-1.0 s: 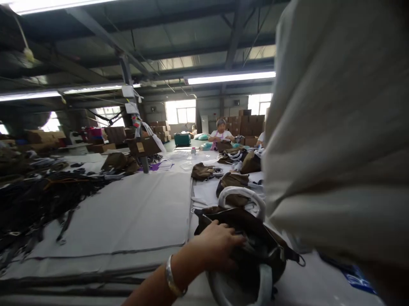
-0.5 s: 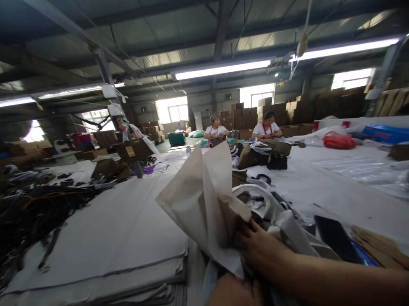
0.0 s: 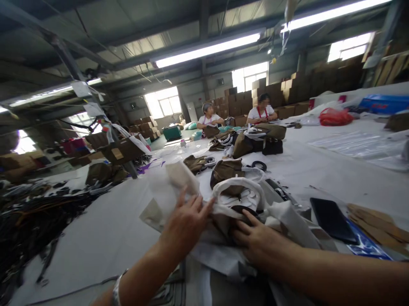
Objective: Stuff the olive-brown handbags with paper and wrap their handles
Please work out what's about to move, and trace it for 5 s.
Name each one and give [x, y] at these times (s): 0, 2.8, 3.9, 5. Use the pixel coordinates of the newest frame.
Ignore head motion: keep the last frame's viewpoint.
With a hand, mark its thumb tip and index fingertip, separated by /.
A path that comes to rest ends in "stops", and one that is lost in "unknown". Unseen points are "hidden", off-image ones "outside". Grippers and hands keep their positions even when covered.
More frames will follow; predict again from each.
olive-brown handbag with white-wrapped handles: [246, 263] [247, 279] [244, 280] [229, 260]
large sheet of stuffing paper: [214, 229] [227, 256] [235, 242] [175, 227]
rolled black strap: [242, 210] [241, 234] hidden hidden
left hand: [209, 215]/[213, 201] [232, 266]/[233, 246] [219, 237]/[215, 244] [197, 236]/[204, 222]

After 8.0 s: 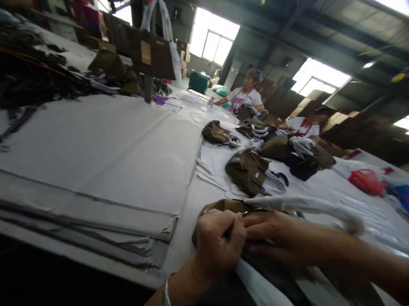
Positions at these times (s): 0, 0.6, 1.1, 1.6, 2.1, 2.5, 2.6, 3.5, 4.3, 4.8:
olive-brown handbag with white-wrapped handles: [281, 259] [286, 286] outside outside [312, 292] [322, 297] [317, 293] [338, 290] [284, 256] [313, 269]
large sheet of stuffing paper: hidden outside outside [408, 288] [320, 232] [322, 252] [322, 254] hidden hidden hidden
left hand: [239, 218]/[236, 240] outside [351, 263]/[337, 236] [329, 280]/[406, 273] [293, 242]/[328, 211] [291, 250]/[338, 246] [289, 245]/[338, 247] unknown

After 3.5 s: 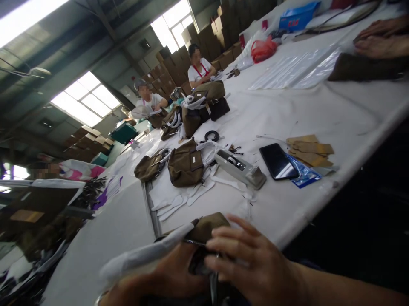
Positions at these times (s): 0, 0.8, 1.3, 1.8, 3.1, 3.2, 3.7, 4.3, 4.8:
olive-brown handbag with white-wrapped handles: [189, 263] [195, 245] [207, 234] [209, 250] outside [192, 302] [190, 294] [193, 272] [196, 259]
right hand: [224, 274]/[215, 259] [212, 248]/[202, 217] [203, 260]/[195, 236] [225, 251]/[221, 235] [222, 214]/[211, 216] [221, 213]/[210, 215] [216, 214]/[211, 211] [215, 207]/[211, 208] [223, 192]/[222, 196]

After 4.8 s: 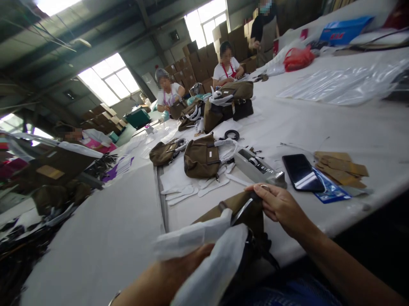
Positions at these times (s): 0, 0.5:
olive-brown handbag with white-wrapped handles: [224, 242] [201, 237]
left hand: [221, 254]/[226, 238] [131, 275]/[145, 264]
right hand: [253, 186]/[246, 192] [244, 180]/[240, 173]

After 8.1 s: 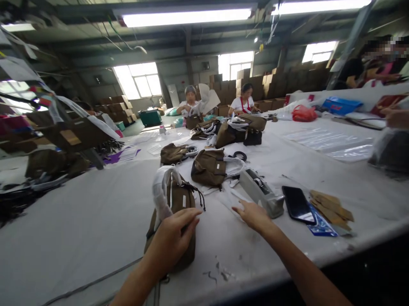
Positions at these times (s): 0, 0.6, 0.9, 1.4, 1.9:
olive-brown handbag with white-wrapped handles: [174, 225] [174, 225] [174, 225] [195, 228] hidden
white wrapping strip: [231, 204] [232, 208] [229, 198] [224, 215] [213, 240]
left hand: [198, 221]/[204, 214] [188, 227]/[193, 215] [185, 214]/[167, 197] [177, 172]/[179, 183] unknown
right hand: [234, 208]/[238, 207] [228, 197]/[231, 198] [225, 191]/[221, 190] [220, 202]/[210, 203] [216, 215]/[216, 216]

